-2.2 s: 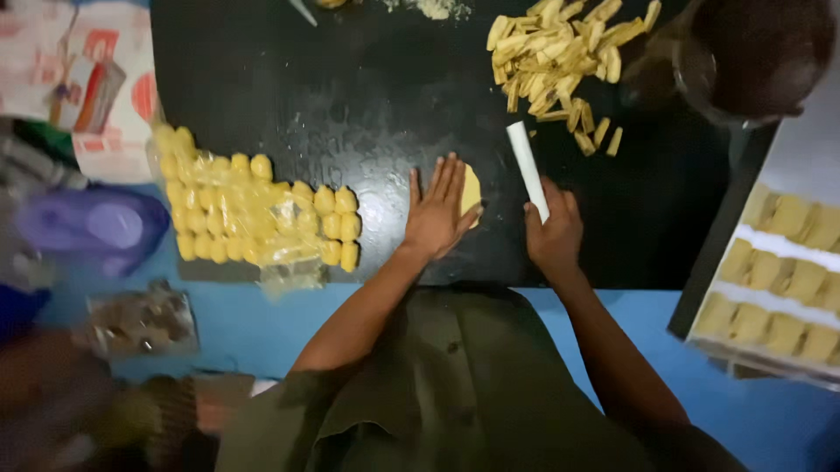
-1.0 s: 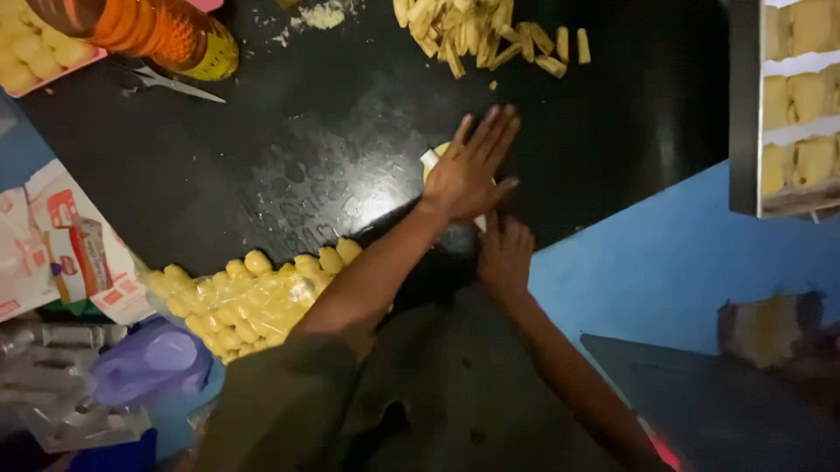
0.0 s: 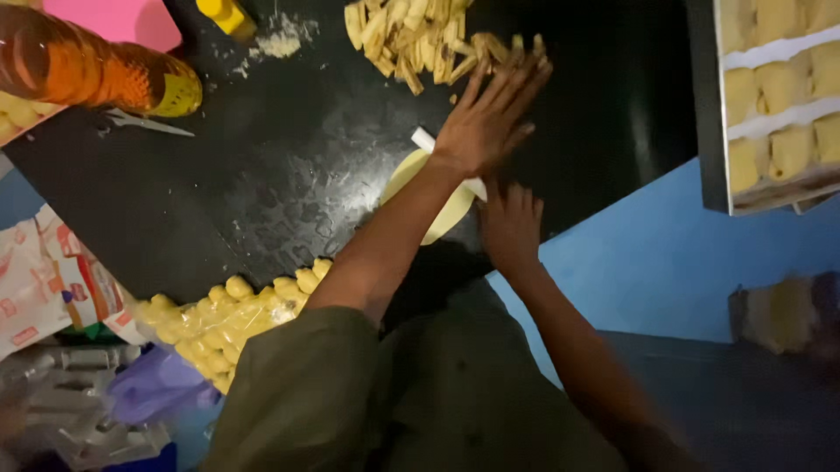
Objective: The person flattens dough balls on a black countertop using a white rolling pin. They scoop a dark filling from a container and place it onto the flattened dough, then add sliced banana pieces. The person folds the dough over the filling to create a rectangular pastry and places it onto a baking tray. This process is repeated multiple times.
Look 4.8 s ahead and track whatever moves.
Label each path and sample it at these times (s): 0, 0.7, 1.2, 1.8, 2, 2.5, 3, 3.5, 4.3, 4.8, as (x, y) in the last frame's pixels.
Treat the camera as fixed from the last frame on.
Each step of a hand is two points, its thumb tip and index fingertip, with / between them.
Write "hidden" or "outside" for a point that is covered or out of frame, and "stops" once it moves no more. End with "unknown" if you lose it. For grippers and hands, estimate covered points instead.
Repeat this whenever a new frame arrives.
white rolling pin: (462, 174) (390, 245) (449, 174) (389, 230) (400, 225) (554, 140) (562, 142) stops
chocolate-coated metal spoon: hidden hidden hidden hidden hidden hidden hidden outside outside (495, 114)
left hand: (532, 120)/(543, 66) (404, 258)/(390, 204) (505, 129)/(504, 74) (397, 246)/(386, 197) (365, 246)/(335, 202) (435, 229)/(386, 199) (470, 137)/(428, 109) (554, 18)/outside outside (446, 260)/(433, 240)
right hand: (480, 202)/(489, 173) (414, 272)/(409, 245) (472, 207)/(476, 173) (413, 262)/(406, 233) (426, 243)/(430, 248) (578, 160)/(578, 126) outside outside outside (513, 120)/(503, 112)

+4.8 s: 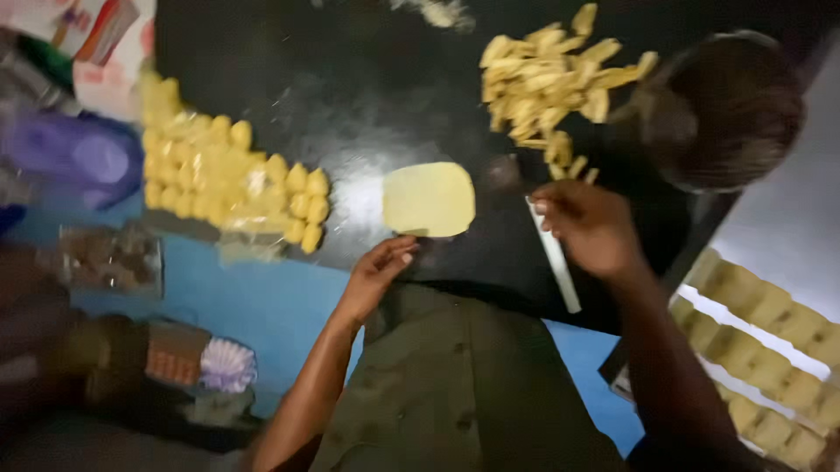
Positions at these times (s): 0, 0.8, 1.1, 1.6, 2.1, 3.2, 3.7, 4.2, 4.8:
chocolate-coated metal spoon: (532, 191) (452, 216) (462, 218) (730, 161) hidden hidden hidden hidden hidden
banana slice: hidden hidden hidden hidden hidden (545, 114) (465, 154) (419, 196) (421, 201)
left hand: (411, 257)/(413, 237) (350, 286)/(354, 268) (354, 279)/(357, 262) (366, 262)/(373, 246) (363, 248)/(369, 234) (357, 242)/(360, 226) (364, 241)/(365, 224) (362, 246)/(364, 228) (390, 181)/(390, 165)
right hand: (539, 205)/(537, 196) (459, 224)/(450, 220) (477, 219)/(469, 218) (745, 172)/(745, 164) (600, 95)/(595, 78) (543, 122)/(552, 115) (469, 163)/(471, 153) (424, 206)/(421, 200) (443, 171)/(449, 170)

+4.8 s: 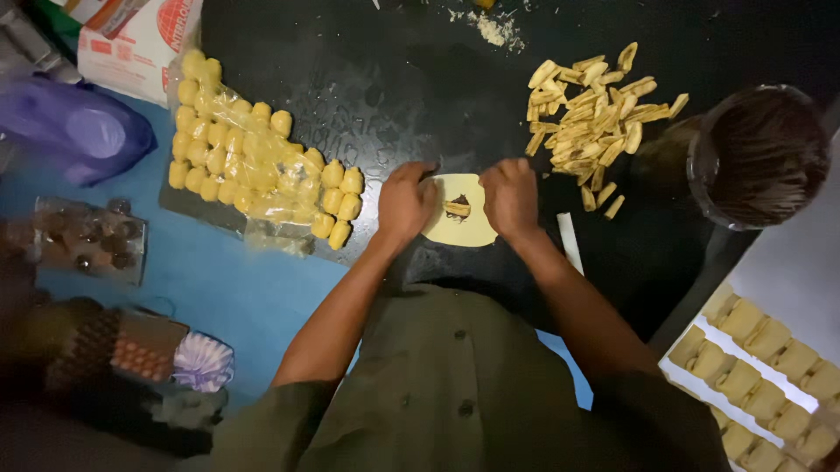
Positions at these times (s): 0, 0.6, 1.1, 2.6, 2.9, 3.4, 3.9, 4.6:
left hand: (433, 185)/(434, 169) (445, 187)/(446, 175) (437, 208)/(440, 202) (443, 199)/(442, 194) (440, 222)/(440, 189) (449, 239)/(432, 191) (426, 205)/(420, 204) (442, 211)/(454, 198)
right hand: (481, 182)/(487, 181) (477, 194)/(481, 191) (482, 217)/(479, 211) (488, 206)/(490, 203) (479, 224)/(499, 186) (473, 246)/(498, 199) (501, 216)/(505, 215) (476, 221)/(465, 210)

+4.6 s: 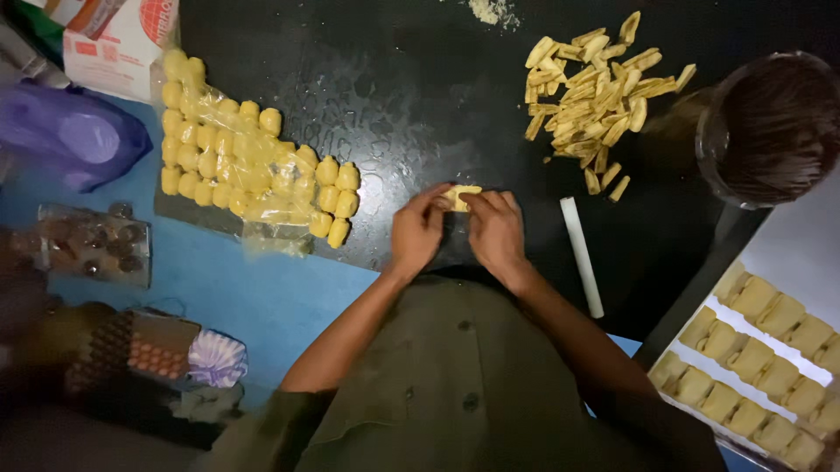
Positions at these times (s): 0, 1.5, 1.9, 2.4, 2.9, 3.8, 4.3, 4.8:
yellow dough piece: (461, 198) (452, 197) (427, 194) (486, 228) (673, 319) (765, 230) stops
left hand: (438, 203)/(450, 189) (441, 214)/(448, 195) (435, 206)/(423, 186) (478, 223)/(480, 213) (667, 320)/(671, 283) (557, 344)/(544, 323) (556, 346)/(545, 326) (433, 286)/(428, 268)
right hand: (474, 211)/(463, 200) (464, 200)/(483, 181) (452, 195)/(462, 173) (512, 243)/(523, 226) (673, 321)/(685, 301) (778, 224)/(794, 216) (749, 245)/(780, 214) (824, 250)/outside

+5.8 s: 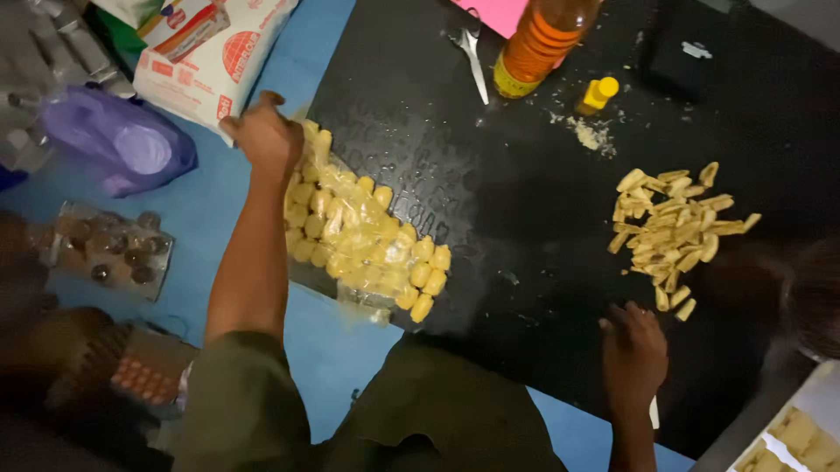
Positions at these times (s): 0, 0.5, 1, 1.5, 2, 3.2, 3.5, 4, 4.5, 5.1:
white rolling pin: (648, 374) (648, 374) (648, 374) (646, 362) (642, 364) (554, 300) (552, 294) (547, 310) (559, 286) (543, 303)
yellow dough piece: (308, 131) (308, 131) (306, 123) (547, 305) (564, 312) (558, 304) (560, 303) (556, 300) (555, 304) (557, 308)
left hand: (282, 131)/(280, 105) (245, 159)/(248, 148) (297, 124)/(293, 122) (552, 301)/(547, 294) (619, 323)/(624, 271) (557, 300)/(557, 259) (560, 284)/(563, 243) (536, 348)/(542, 303) (567, 291)/(556, 245) (554, 307)/(558, 266)
right hand: (605, 327)/(613, 309) (596, 306)/(601, 290) (611, 326)/(621, 313) (643, 371)/(655, 359) (671, 395)/(684, 382) (563, 308)/(581, 275) (566, 294)/(597, 259) (548, 340)/(572, 308) (568, 291)/(593, 258) (569, 307)/(595, 274)

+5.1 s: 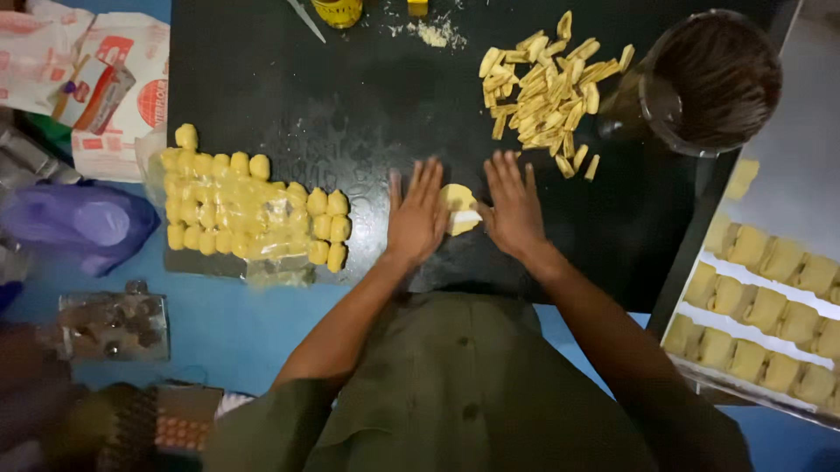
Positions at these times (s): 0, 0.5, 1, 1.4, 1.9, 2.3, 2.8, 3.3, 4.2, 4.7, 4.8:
white rolling pin: (462, 216) (463, 237) (458, 178) (471, 227) (470, 196) (497, 162) (485, 215) (480, 220) (433, 226) (493, 206) (495, 204)
left hand: (453, 209)/(439, 168) (456, 253)/(443, 210) (441, 132)/(425, 93) (458, 245)/(443, 204) (464, 217)/(449, 177) (475, 217)/(456, 172) (450, 210)/(453, 168) (529, 229)/(556, 190) (442, 243)/(462, 204) (547, 215)/(571, 178) (560, 211)/(587, 173)
right hand: (471, 206)/(485, 164) (486, 239)/(484, 218) (456, 148)/(470, 104) (471, 250)/(484, 206) (487, 203)/(482, 184) (514, 185)/(519, 163) (482, 246)/(494, 231) (483, 265)/(502, 246) (434, 268)/(448, 243) (488, 248)/(511, 229) (490, 249)/(510, 231)

